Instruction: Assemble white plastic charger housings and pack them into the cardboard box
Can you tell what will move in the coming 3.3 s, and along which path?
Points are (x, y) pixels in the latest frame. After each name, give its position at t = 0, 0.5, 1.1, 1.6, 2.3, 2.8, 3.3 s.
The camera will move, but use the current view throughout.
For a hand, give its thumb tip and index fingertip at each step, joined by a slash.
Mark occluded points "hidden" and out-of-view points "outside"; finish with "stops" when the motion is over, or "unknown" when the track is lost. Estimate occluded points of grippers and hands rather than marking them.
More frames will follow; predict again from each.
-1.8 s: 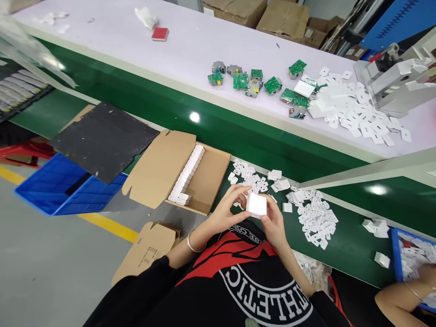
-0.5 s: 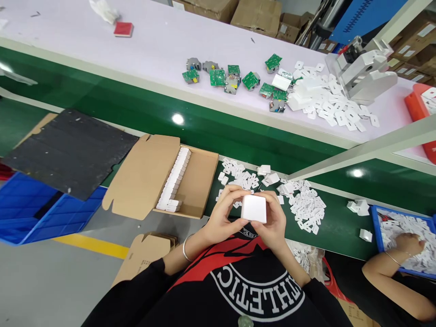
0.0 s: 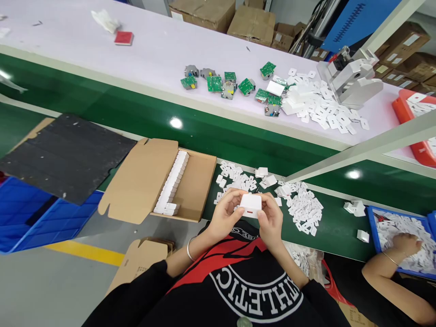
white charger housing: (251, 204) (247, 201) (189, 192) hidden hidden hidden hidden
left hand: (245, 209)/(248, 194) (240, 206)/(245, 194) (193, 195)/(188, 188) unknown
right hand: (257, 207)/(252, 200) (246, 207)/(248, 194) (245, 212)/(245, 199) (265, 236)/(266, 229) (271, 228)/(275, 224) (272, 225)/(272, 221) (269, 229)/(271, 223)

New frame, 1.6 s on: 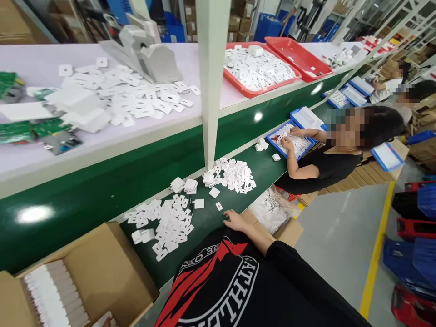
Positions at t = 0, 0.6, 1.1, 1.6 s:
right hand: (225, 222)/(222, 216) (227, 209)/(227, 203) (226, 206)/(224, 203) (227, 211)/(224, 205)

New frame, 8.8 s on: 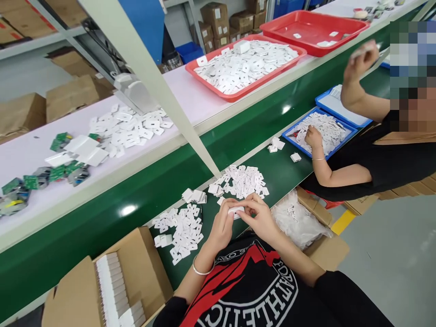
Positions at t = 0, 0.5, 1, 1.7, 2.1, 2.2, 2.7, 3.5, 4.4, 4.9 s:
white charger housing: (235, 212) (243, 215) (233, 220) (226, 209) (225, 204) (226, 202) (224, 206) (225, 206) (225, 206) (233, 193)
small white slotted cover plate: (236, 211) (243, 217) (233, 222) (226, 211) (226, 205) (227, 204) (224, 208) hidden hidden hidden
left hand: (231, 210)/(240, 207) (236, 214)/(244, 209) (227, 215)/(231, 212) (225, 211)/(226, 205) (224, 202)/(224, 198) (223, 202)/(225, 197) (220, 205)/(225, 204) (220, 202)/(226, 203) (225, 205)/(229, 203) (226, 198)/(237, 191)
right hand: (237, 210)/(234, 203) (247, 218)/(244, 207) (234, 218)/(238, 211) (233, 201)/(227, 212) (229, 198)/(228, 204) (229, 198)/(229, 201) (226, 199)/(224, 202) (224, 207)/(226, 205) (227, 202)/(227, 206) (233, 199)/(230, 187)

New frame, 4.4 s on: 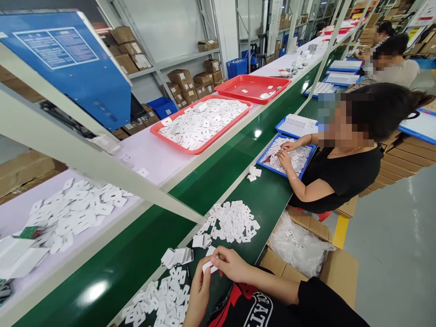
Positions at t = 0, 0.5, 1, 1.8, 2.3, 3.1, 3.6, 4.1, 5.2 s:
white charger housing: (211, 265) (211, 256) (206, 258) outside hidden hidden hidden hidden hidden
white charger housing: (211, 251) (211, 251) (211, 251) (211, 251) (211, 251) (211, 252) (212, 257) (199, 271) (197, 263)
small white slotted cover plate: hidden hidden hidden hidden hidden (240, 245) (241, 251) (227, 242) (197, 270)
left hand: (209, 265)/(215, 258) (202, 268)/(216, 248) (178, 270)/(201, 242) outside unknown
right hand: (210, 261)/(213, 263) (210, 267)/(207, 247) (211, 268)/(206, 246) (205, 281)/(204, 271) unknown

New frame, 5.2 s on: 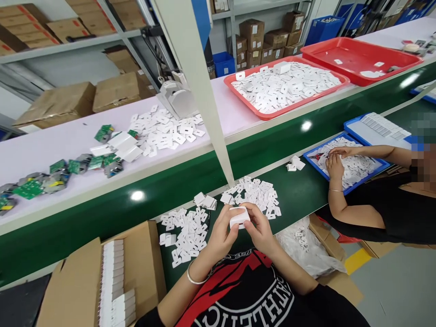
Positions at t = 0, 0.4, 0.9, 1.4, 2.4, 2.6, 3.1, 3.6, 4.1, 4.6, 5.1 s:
white charger housing: (238, 217) (236, 219) (248, 220) (249, 225) (232, 238) (223, 247) (196, 252) (102, 283) hidden hidden hidden
white charger housing: hidden (42, 256) (42, 256) (42, 256) (42, 256) (42, 256) (42, 256) (42, 256) (42, 256) (42, 256) (123, 200)
small white slotted cover plate: (239, 223) (236, 224) (237, 223) (237, 227) (232, 235) (227, 244) hidden hidden hidden hidden hidden
left hand: (237, 223)/(244, 212) (236, 223)/(243, 214) (231, 218)/(239, 216) (235, 225)/(240, 218) (224, 232)/(235, 228) (221, 241)/(232, 235) (199, 236)/(213, 221) (129, 266)/(127, 261) (125, 281)/(119, 280) (155, 217)/(151, 211) (144, 206)/(142, 205)
right hand: (244, 220)/(239, 207) (242, 218)/(237, 209) (239, 223)/(239, 214) (240, 222)/(238, 218) (231, 234)/(232, 229) (229, 236)/(226, 232) (217, 248)/(213, 227) (210, 233)/(212, 227) (256, 217)/(267, 208) (246, 226)/(250, 215) (243, 219)/(249, 218)

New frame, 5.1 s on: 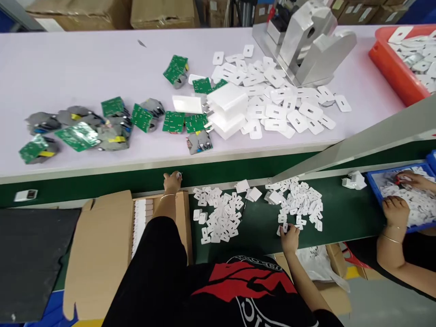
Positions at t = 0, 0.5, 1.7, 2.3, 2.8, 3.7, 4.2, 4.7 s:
white charger housing: (178, 175) (226, 222) hidden hidden hidden hidden (128, 283) hidden
small white slotted cover plate: (285, 227) (290, 231) (322, 298) (330, 312) (325, 308) hidden hidden hidden
left hand: (181, 176)/(177, 173) (209, 199)/(221, 198) (326, 309)/(323, 273) (331, 322)/(338, 295) (322, 315)/(328, 282) (268, 296)/(275, 257) (164, 238)/(162, 233) (157, 239)/(151, 238)
right hand: (282, 225)/(286, 224) (286, 226)/(289, 228) (327, 293)/(313, 264) (337, 306)/(314, 275) (334, 298)/(313, 276) (283, 291)/(272, 265) (244, 256)/(243, 238) (280, 242)/(282, 236)

